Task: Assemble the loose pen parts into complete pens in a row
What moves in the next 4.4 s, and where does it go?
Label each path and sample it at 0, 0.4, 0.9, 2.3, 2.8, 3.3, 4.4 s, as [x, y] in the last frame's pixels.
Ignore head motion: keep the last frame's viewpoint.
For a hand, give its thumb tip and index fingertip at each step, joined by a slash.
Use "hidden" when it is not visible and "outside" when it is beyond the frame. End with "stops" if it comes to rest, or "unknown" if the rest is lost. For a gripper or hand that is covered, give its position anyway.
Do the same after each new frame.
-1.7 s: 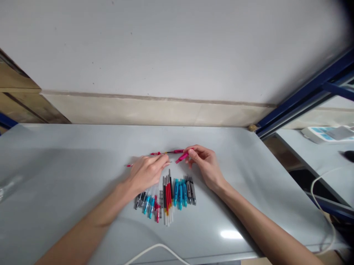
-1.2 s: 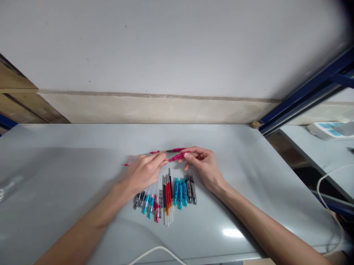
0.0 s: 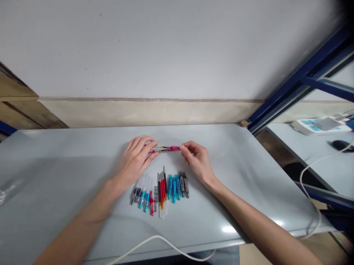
left hand: [156, 152]/[159, 145] [155, 153]/[157, 148] [158, 154]/[156, 155] [156, 151]/[156, 153] [154, 150]/[154, 152] [157, 153]/[158, 151] [149, 150]/[148, 153]
right hand: [180, 145]/[181, 153] [178, 147]/[181, 159] [180, 148]/[180, 152] [183, 147]/[184, 152] [181, 148]/[188, 158] [182, 146]/[186, 158] [181, 155]/[177, 156]

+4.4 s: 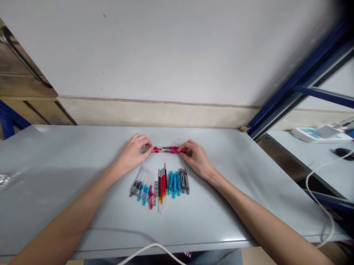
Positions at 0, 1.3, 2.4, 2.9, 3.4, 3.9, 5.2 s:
clear pen barrel with black clicker: [136, 184] [152, 147] [155, 155] [155, 157] [153, 158] [160, 156] [140, 152]
black ink refill: [166, 180] [167, 178] [190, 155] [177, 147] [166, 153] [168, 154] [145, 141]
left hand: [152, 146]/[151, 148] [158, 145]/[161, 144] [161, 155]/[166, 155] [162, 158]/[164, 156] [163, 158]/[165, 156] [165, 155]/[167, 162] [150, 139]/[148, 145]
right hand: [183, 153]/[179, 153] [166, 159]/[170, 165] [188, 138]/[188, 146] [187, 140]/[186, 144] [176, 148]/[175, 151] [171, 151]/[173, 159] [156, 189]/[158, 183]

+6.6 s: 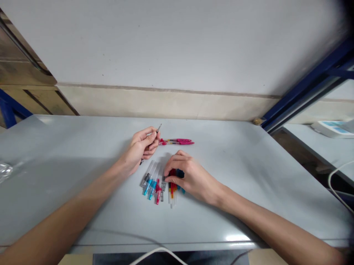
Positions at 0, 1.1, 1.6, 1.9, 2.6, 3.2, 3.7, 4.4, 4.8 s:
clear pen barrel with black clicker: [148, 147] [156, 155] [156, 155] [159, 158] [153, 155] [153, 153] [152, 153] [159, 150] [172, 146]
small metal spring: [165, 180] [179, 150] [179, 150] [176, 153] hidden hidden hidden hidden hidden
grey pen grip: [198, 177] [198, 177] [198, 177] [198, 177] [197, 174] [189, 151] [182, 150] [189, 149] [194, 149]
left hand: [159, 132]/[158, 141] [167, 150]/[169, 153] [167, 151]/[170, 153] [172, 156]/[172, 156] [173, 156]/[175, 157] [172, 156]/[172, 158] [171, 153]/[173, 153] [177, 163]/[199, 146] [167, 146]/[167, 147]
right hand: [165, 180]/[164, 179] [182, 149]/[184, 143] [182, 149]/[184, 141] [179, 152]/[179, 146] [198, 187]/[196, 152] [193, 138]/[189, 148] [190, 142]/[187, 149] [183, 150]/[187, 167] [188, 146]/[188, 150]

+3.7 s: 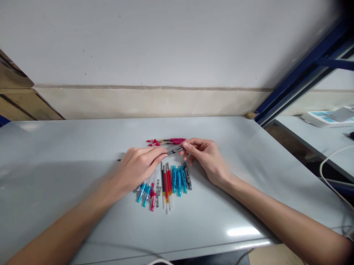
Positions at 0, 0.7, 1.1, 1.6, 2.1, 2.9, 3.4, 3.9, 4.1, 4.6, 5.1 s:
clear pen barrel with black clicker: [144, 157] [149, 154] [163, 148] [163, 153] [162, 152] [162, 149] [159, 147] [165, 148] stops
grey pen grip: [175, 151] [183, 150] [187, 150] [182, 153] [179, 148] [179, 148] [178, 147] hidden hidden hidden hidden
clear pen barrel with black clicker: [138, 188] [138, 188] [138, 188] [138, 188] [138, 188] [138, 188] [138, 188] [138, 188] [134, 174] [146, 156] [145, 157]
left hand: [164, 155]/[166, 155] [171, 165]/[192, 147] [159, 147]/[160, 149] [164, 154]/[164, 153] [164, 154]/[164, 153] [160, 151]/[160, 149] [156, 148]/[158, 144] [146, 169]/[139, 169] [144, 164]/[143, 164] [151, 156]/[157, 152] [153, 154]/[156, 153]
right hand: [183, 142]/[181, 149] [176, 152]/[181, 169] [181, 147]/[181, 151] [181, 144]/[187, 162] [179, 146]/[181, 151] [179, 142]/[182, 156] [179, 146]/[179, 144] [170, 168]/[172, 170] [169, 167]/[173, 169] [169, 157]/[172, 163] [168, 161]/[171, 165]

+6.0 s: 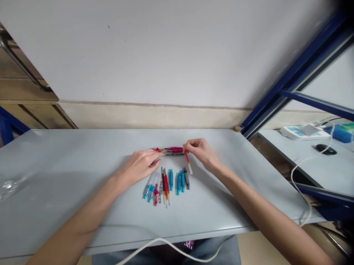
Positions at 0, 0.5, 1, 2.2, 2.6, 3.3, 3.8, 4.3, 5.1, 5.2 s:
clear pen barrel with black clicker: [153, 163] [157, 162] [160, 161] [158, 158] [158, 160] [158, 160] [157, 160] [159, 162] [152, 159] [150, 159]
red ink refill: [188, 161] [195, 156] [185, 158] [176, 151] [177, 151] [175, 152] [175, 152] [168, 159] [153, 156] [150, 154]
right hand: [185, 147]/[189, 154] [186, 146]/[187, 153] [184, 146]/[188, 151] [187, 142]/[194, 140] [189, 141]/[194, 140] [186, 143]/[192, 143] [188, 142]/[193, 142] [175, 157]/[179, 157] [169, 167]/[169, 170] [164, 180]/[163, 182]

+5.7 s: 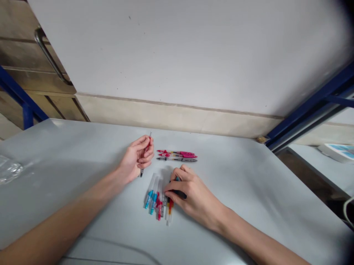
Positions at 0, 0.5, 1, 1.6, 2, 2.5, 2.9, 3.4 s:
clear pen barrel with black clicker: [145, 157] [147, 160] [153, 164] [157, 169] [160, 171] [158, 171] [154, 163] [155, 165]
red ink refill: [147, 147] [150, 150] hidden hidden hidden hidden [159, 161] [160, 164]
small metal spring: hidden [164, 193] [180, 161] [178, 163] [177, 166] [177, 173] [178, 167] hidden
left hand: [153, 140]/[150, 145] [154, 144]/[153, 148] [165, 158]/[166, 163] [168, 168]/[175, 167] [173, 171]/[178, 171] [175, 177]/[170, 181] [166, 163]/[169, 161] [169, 164]/[172, 167]
right hand: [167, 191]/[163, 195] [167, 186]/[168, 195] [185, 162]/[183, 164] [183, 163]/[181, 164] [180, 167]/[179, 168] [178, 173]/[178, 178] [181, 169]/[179, 166] [206, 211]/[189, 170]

